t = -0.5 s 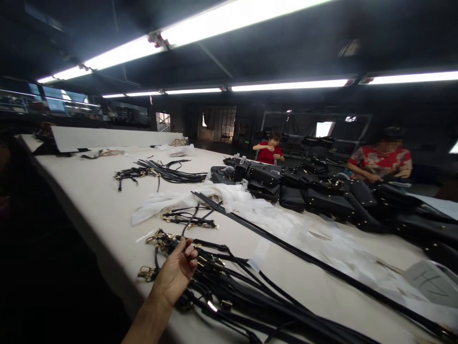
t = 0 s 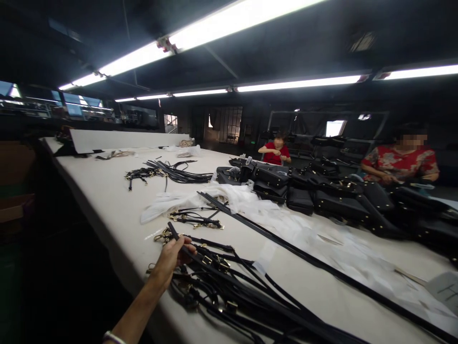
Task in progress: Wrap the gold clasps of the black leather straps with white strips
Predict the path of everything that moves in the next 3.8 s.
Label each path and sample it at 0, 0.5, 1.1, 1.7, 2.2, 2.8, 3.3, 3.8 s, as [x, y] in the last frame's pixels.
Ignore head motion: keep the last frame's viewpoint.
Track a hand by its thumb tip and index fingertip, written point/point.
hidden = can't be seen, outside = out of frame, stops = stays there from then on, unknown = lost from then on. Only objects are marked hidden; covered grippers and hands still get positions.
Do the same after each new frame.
long black strap with gold clasp: [261, 290] [279, 302] hidden hidden [301, 335] outside outside outside
short black strap with gold buckle: [206, 223] [206, 223] [206, 223] [196, 211] [185, 295] outside outside outside
left hand: [191, 235]/[191, 242] [257, 271]/[264, 264] [226, 227]/[225, 222] [207, 199]/[208, 203] [200, 255]/[204, 270] [247, 303]/[249, 321] outside outside

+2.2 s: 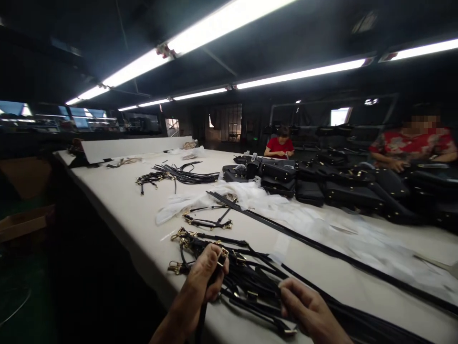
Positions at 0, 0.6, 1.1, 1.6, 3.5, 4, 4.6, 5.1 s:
long black strap with gold clasp: [322, 320] outside outside outside hidden hidden outside outside
short black strap with gold buckle: [209, 285] [268, 333] outside [295, 339] hidden hidden [288, 338] [283, 328]
left hand: [219, 248]/[223, 262] [268, 290]/[271, 307] [301, 330]/[306, 335] [299, 342]/outside unknown
right hand: [280, 284]/[280, 297] [286, 307]/[285, 326] [320, 291]/[288, 283] [341, 317]/[318, 300] unknown

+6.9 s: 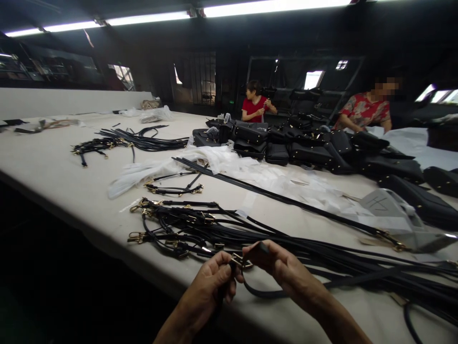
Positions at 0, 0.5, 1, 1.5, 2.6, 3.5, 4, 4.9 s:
long black strap with gold clasp: [336, 284] [329, 299] [321, 290] [322, 273] [331, 279] [327, 294] [326, 286] [340, 316]
short black strap with gold buckle: [223, 290] [224, 287] [230, 267] [233, 273] [238, 290] [219, 288] [207, 280] [211, 275]
left hand: [235, 263]/[235, 266] [237, 258]/[241, 264] [242, 260]/[242, 262] [246, 269]/[240, 269] [250, 289]/[252, 269] [220, 256]/[214, 251] [211, 242]/[218, 246] [216, 255]/[219, 255]
right hand: [273, 262]/[251, 253] [243, 255]/[242, 266] [238, 261]/[239, 258] [248, 247]/[254, 265] [245, 277]/[246, 288] [251, 273]/[247, 284] [263, 259]/[259, 246] [246, 259]/[251, 269]

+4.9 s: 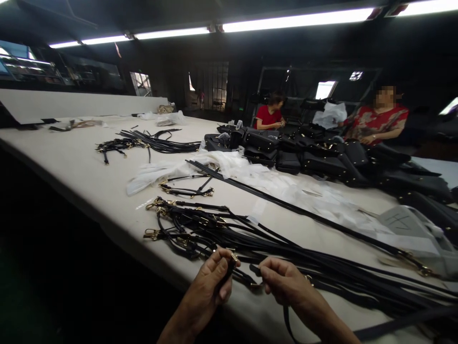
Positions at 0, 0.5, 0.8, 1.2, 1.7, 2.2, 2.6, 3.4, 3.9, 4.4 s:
long black strap with gold clasp: [361, 334] [358, 338] [355, 338] [345, 333] [351, 337] [359, 312] [360, 310] [358, 309] [355, 300] [350, 308]
short black strap with gold buckle: [224, 277] [230, 284] [230, 286] [233, 297] [245, 297] [248, 306] [252, 301] [255, 296] [255, 299] [243, 293]
left hand: [230, 258]/[232, 259] [237, 267]/[235, 269] [236, 267]/[235, 266] [244, 270]/[241, 277] [251, 274]/[252, 279] [255, 275]/[267, 291] [263, 294]/[259, 306] [259, 289]/[258, 291] [266, 298]/[260, 294] [260, 299]/[258, 293]
right hand: [260, 265]/[263, 276] [252, 274]/[255, 287] [249, 273]/[254, 288] [249, 270]/[253, 288] [244, 272]/[239, 264] [284, 237]/[264, 237] [283, 252]/[270, 248] [268, 274]/[264, 282] [264, 272]/[258, 266] [258, 281]/[249, 271]

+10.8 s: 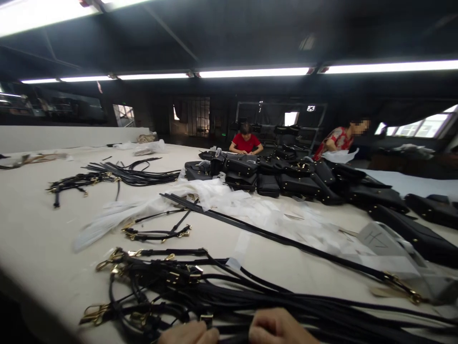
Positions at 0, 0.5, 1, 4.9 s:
long black strap with gold clasp: [286, 243] [282, 240] [268, 254] outside
short black strap with gold buckle: [157, 236] [157, 236] [157, 236] outside

